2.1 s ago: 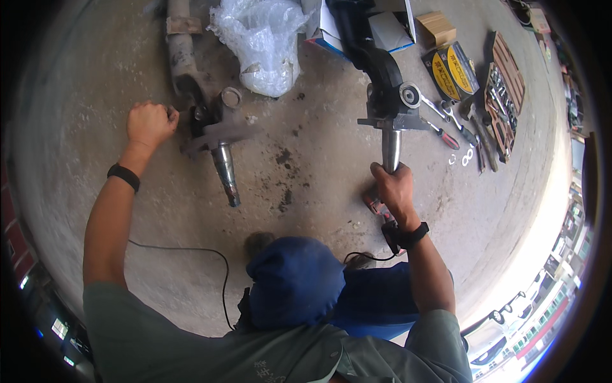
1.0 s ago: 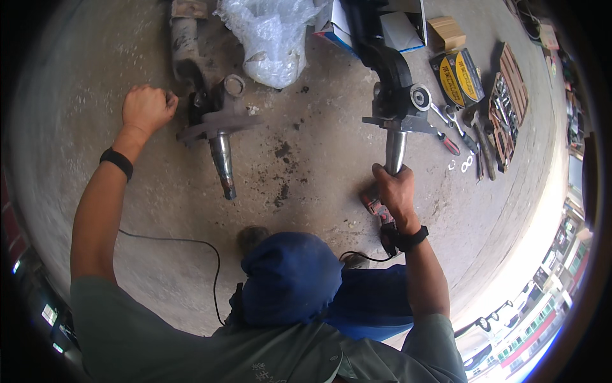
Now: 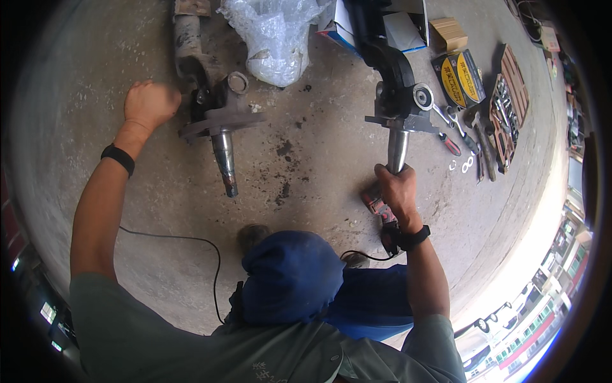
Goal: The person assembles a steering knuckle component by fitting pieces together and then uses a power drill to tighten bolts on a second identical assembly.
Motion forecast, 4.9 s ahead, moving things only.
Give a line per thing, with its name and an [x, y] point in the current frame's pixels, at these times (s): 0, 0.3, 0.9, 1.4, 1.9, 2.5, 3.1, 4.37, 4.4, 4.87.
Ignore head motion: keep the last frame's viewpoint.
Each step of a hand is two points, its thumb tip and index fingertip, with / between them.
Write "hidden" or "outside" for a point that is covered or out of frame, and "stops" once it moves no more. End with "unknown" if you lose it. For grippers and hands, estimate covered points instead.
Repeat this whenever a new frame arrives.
black axle with steering knuckle: [398, 87] [397, 86] [400, 85] [400, 86] [400, 84] [401, 84] [402, 90] [406, 87] stops

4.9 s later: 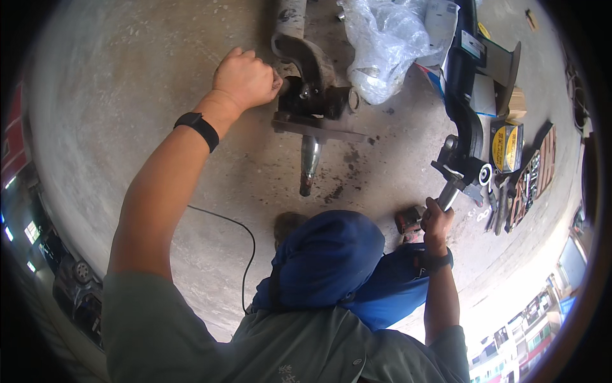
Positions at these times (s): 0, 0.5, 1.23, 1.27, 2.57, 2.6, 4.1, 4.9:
rusty axle with steering knuckle: [309, 95] [301, 97] [306, 98] [305, 97] [251, 70] [251, 68] [292, 93] [313, 97]
black axle with steering knuckle: [469, 144] [465, 144] [467, 144] [466, 144] [447, 119] [448, 119] [463, 143] [475, 143]
left hand: [272, 74]/[256, 80] [265, 74]/[250, 79] [265, 76]/[252, 81] [265, 76]/[252, 81] [234, 61]/[219, 60] [234, 62]/[219, 62] [257, 72]/[244, 76] [272, 76]/[259, 82]
right hand: [430, 198]/[431, 207] [425, 197]/[427, 206] [427, 197]/[430, 205] [427, 196]/[430, 205] [410, 192]/[410, 190] [410, 192]/[411, 190] [426, 194]/[427, 204] [438, 202]/[440, 209]

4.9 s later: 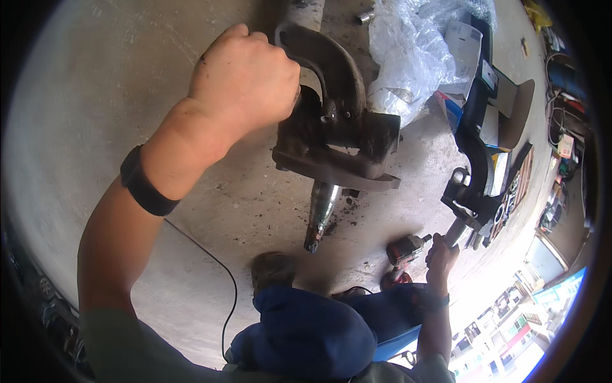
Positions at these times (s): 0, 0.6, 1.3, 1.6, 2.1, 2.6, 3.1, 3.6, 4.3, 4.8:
rusty axle with steering knuckle: [335, 120] [334, 116] [293, 120] [284, 116] [292, 117] [332, 122] [327, 122] [312, 123] [323, 121] [324, 118]
left hand: [278, 81]/[258, 87] [273, 82]/[263, 87] [240, 71]/[212, 68] [235, 69]/[208, 63] [247, 77]/[224, 76] [281, 76]/[256, 79] [272, 80]/[250, 85] [263, 75]/[241, 73] [269, 78]/[246, 84] [269, 76]/[249, 84]

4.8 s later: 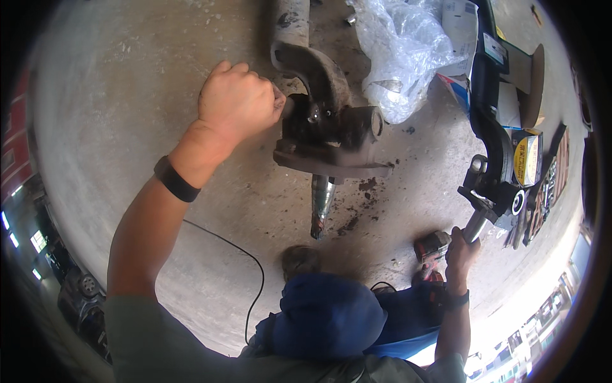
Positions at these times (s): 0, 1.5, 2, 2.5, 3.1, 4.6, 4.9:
rusty axle with steering knuckle: [323, 119] [305, 97] [296, 80] stops
black axle with steering knuckle: [498, 167] [492, 155] [493, 149] [494, 156] [492, 159] stops
left hand: [269, 91]/[255, 99] [265, 80]/[247, 77] [258, 75]/[237, 70] [263, 75]/[243, 70] [261, 74]/[239, 73] [265, 72]/[244, 68] [260, 73]/[239, 69]
right hand: [456, 229]/[456, 237] [453, 222]/[452, 226] [448, 222]/[450, 220] [445, 231]/[447, 229] stops

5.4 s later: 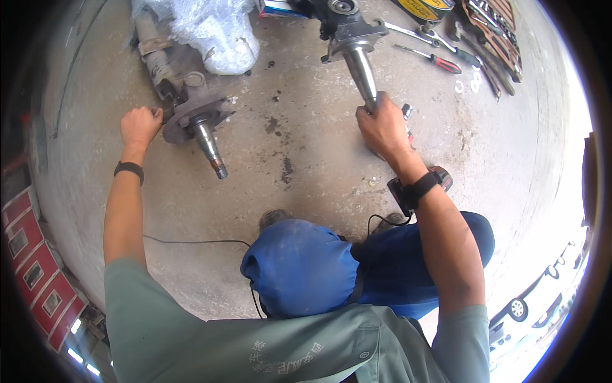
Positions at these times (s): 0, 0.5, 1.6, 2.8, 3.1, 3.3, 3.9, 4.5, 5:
rusty axle with steering knuckle: [184, 98] [189, 95] [202, 101] [204, 108] [201, 120] [205, 118] [202, 117] stops
black axle with steering knuckle: [337, 14] [344, 13] [357, 20] [375, 27] [366, 33] [367, 34] [365, 39] [363, 37] [362, 33]
left hand: [159, 109]/[150, 114] [163, 106]/[156, 110] [168, 107]/[164, 115] [169, 115]/[166, 120] stops
right hand: [365, 109]/[377, 107] [371, 110]/[381, 107] [376, 95]/[388, 104] [379, 103]/[389, 106] [372, 103]/[383, 107] [374, 101]/[383, 105] [373, 108]/[384, 110] [373, 106]/[383, 110] [373, 103]/[383, 106]

